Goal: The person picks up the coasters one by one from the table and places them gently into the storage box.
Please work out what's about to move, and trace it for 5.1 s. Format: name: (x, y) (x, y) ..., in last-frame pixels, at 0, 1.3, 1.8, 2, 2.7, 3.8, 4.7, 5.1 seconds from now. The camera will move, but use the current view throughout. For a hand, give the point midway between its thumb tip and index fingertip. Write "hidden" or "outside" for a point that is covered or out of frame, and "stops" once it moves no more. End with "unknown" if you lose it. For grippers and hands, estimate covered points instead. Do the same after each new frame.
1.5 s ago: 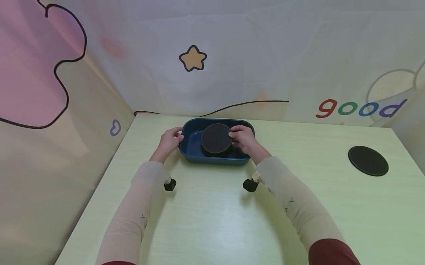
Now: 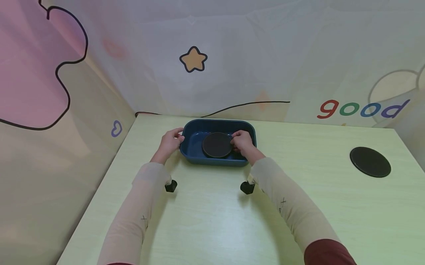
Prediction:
right hand: (232, 139) (251, 132) (272, 130) (278, 131) (303, 135) (347, 143) (355, 157) (353, 160)

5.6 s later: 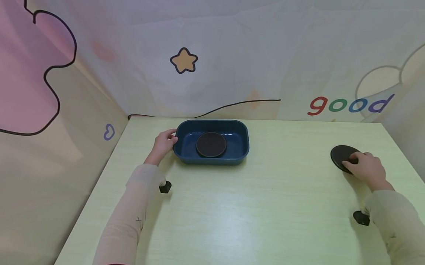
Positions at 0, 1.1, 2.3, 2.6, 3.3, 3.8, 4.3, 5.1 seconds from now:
round black coaster: (349, 160) (341, 162) (332, 169) (329, 171) (327, 170) (324, 167) (308, 154) (277, 138)

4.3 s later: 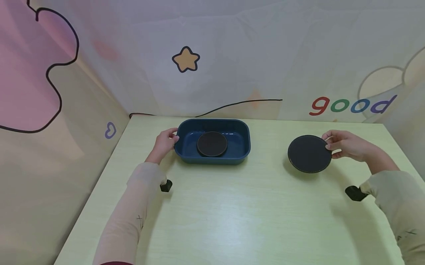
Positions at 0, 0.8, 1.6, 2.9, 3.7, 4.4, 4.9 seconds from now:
round black coaster: (309, 154) (279, 138) (248, 134) (215, 136) (213, 141) stops
right hand: (317, 143) (291, 132) (260, 128) (230, 131) (226, 135) stops

